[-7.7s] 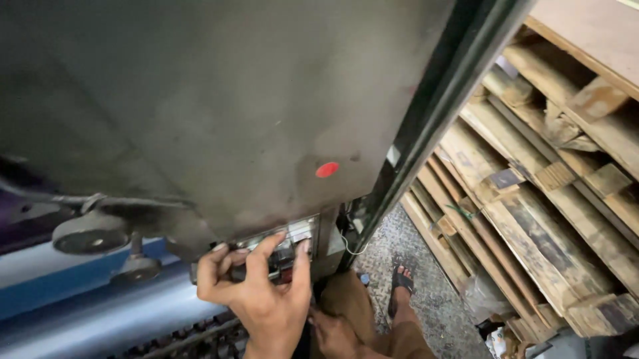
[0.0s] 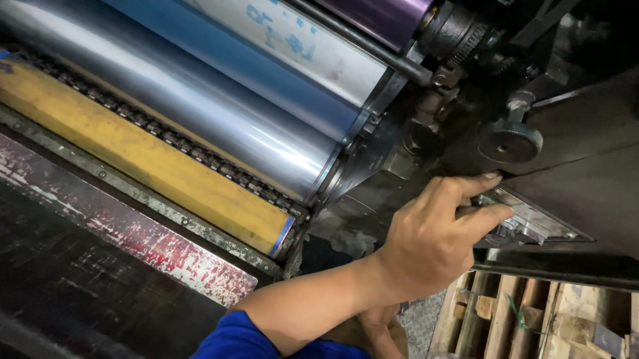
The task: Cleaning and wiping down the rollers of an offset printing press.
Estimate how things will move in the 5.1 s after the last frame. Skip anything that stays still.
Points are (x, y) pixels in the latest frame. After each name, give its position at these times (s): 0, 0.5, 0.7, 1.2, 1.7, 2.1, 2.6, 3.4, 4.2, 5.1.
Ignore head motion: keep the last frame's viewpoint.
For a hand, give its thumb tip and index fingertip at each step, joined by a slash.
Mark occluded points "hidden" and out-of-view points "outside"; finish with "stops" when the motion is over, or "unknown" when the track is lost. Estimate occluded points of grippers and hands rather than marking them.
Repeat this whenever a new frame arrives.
small flat gray scraper: hidden hidden hidden (373, 258) (326, 229) (315, 175) (318, 163) stops
left hand: (469, 220)/(500, 209) (471, 218)/(502, 211) (467, 215)/(508, 208) (332, 233)/(337, 228) (151, 174)/(118, 161) (146, 175)/(112, 166) (148, 175)/(118, 170) (151, 177)/(121, 176) stops

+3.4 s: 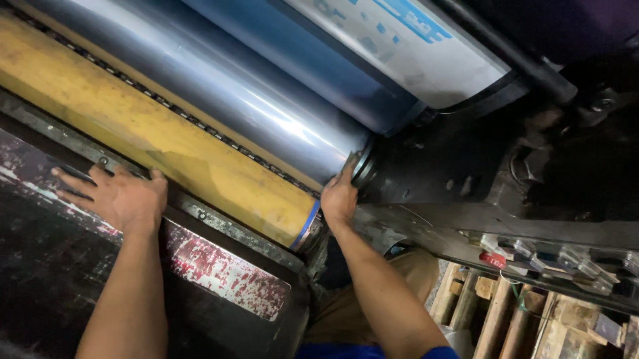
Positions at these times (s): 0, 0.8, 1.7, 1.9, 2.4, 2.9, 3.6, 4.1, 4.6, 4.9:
small flat gray scraper: (351, 163) (357, 161) (355, 158) (354, 160) (327, 153) (362, 158) (369, 144) stops
left hand: (151, 172)/(112, 170) (150, 170)/(116, 168) (149, 169)/(115, 169) (150, 168)/(116, 169) (150, 169)/(118, 168) (151, 168)/(118, 173) (149, 169)/(116, 170) (149, 172)/(118, 184) (147, 174)/(116, 176) (149, 175)/(115, 176)
right hand: (336, 177)/(354, 158) (343, 167)/(355, 154) (340, 169)/(361, 152) (338, 171)/(362, 154) (321, 174)/(335, 142) (347, 162)/(352, 158) (356, 156)/(367, 139) (356, 157)/(364, 140) stops

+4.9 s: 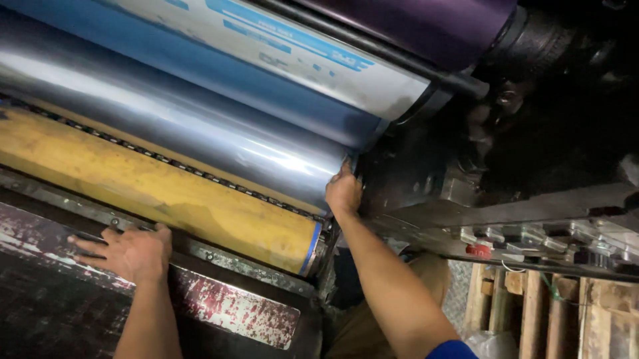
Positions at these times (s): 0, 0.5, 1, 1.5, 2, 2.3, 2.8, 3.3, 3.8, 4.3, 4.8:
small flat gray scraper: (349, 163) (351, 165) (350, 167) (347, 171) (336, 172) (343, 180) (342, 175) (344, 178) (345, 183) stops
right hand: (339, 176)/(346, 160) (340, 178)/(346, 164) (339, 179)/(347, 163) (335, 183)/(344, 162) (329, 190)/(343, 166) (333, 187)/(347, 167) (330, 191)/(344, 173) (330, 189)/(348, 169) (330, 192)/(347, 175) stops

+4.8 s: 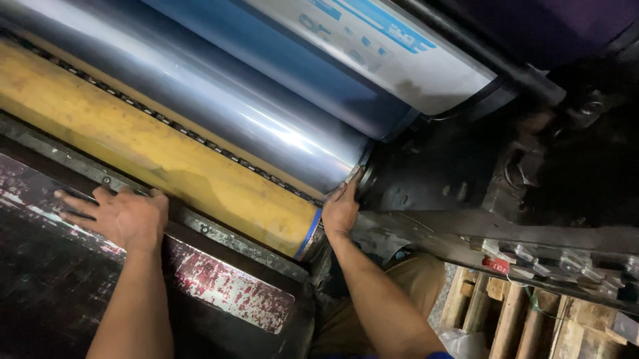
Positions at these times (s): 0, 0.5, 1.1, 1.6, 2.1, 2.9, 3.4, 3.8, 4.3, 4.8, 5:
dark cleaning rag: (338, 281) (338, 281) (338, 281) (338, 281) (338, 281) (338, 281) (338, 281) (338, 281) (370, 282) (362, 261) (305, 199)
small flat gray scraper: (354, 175) (352, 168) (348, 170) (349, 173) (348, 178) (354, 186) (335, 162) (350, 238) (407, 277) (408, 272) (407, 272)
left hand: (151, 192)/(121, 199) (150, 191)/(117, 192) (149, 191)/(118, 197) (150, 191)/(118, 203) (150, 191)/(118, 196) (151, 191)/(119, 197) (153, 192)/(121, 199) (150, 193)/(116, 196) (351, 289)/(360, 274) (348, 254)/(347, 241) (305, 216)/(297, 196)
right hand: (342, 183)/(362, 168) (340, 181)/(357, 164) (336, 185)/(353, 164) (335, 190)/(352, 169) (334, 195)/(353, 172) (341, 194)/(354, 180) (324, 184)/(338, 153) (352, 258)/(360, 230) (393, 290)/(406, 268) (397, 283)/(408, 264) (397, 280)/(409, 262)

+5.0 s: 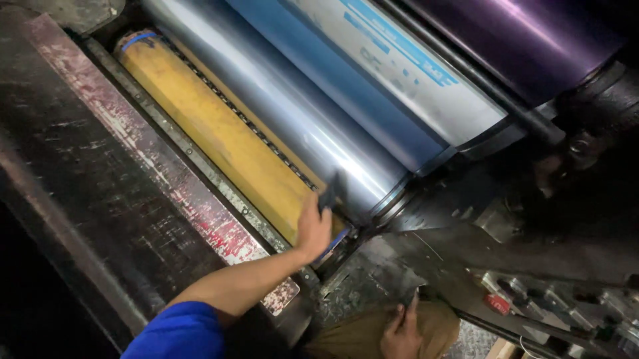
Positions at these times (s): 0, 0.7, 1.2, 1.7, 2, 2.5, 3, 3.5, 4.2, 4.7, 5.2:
dark cleaning rag: (332, 192) (280, 79) (326, 126) (355, 157) (266, 90) (369, 180) (272, 130) (313, 102) (372, 195) (391, 183) (360, 232)
small flat gray scraper: (412, 300) (408, 287) (400, 291) (404, 286) (397, 290) (407, 293) (404, 289) (399, 283) (400, 292) (403, 293) (408, 297)
left hand: (329, 209)/(328, 192) (292, 90)/(283, 69) (337, 142)/(335, 122) (350, 173)/(362, 156) (284, 98)/(269, 80) (372, 194)/(382, 172) (292, 141)/(276, 124) (335, 123)/(329, 101) (371, 218)/(384, 199) (388, 204)/(407, 181) (350, 253)/(361, 229)
right hand: (401, 306)/(417, 291) (398, 312)/(409, 297) (393, 298)/(405, 286) (394, 298)/(406, 284) (390, 297)/(400, 284) (401, 304)/(410, 290) (398, 297)/(406, 282) (393, 293)/(405, 280) (393, 299)/(403, 285) (396, 300)/(407, 285) (400, 302)/(412, 288)

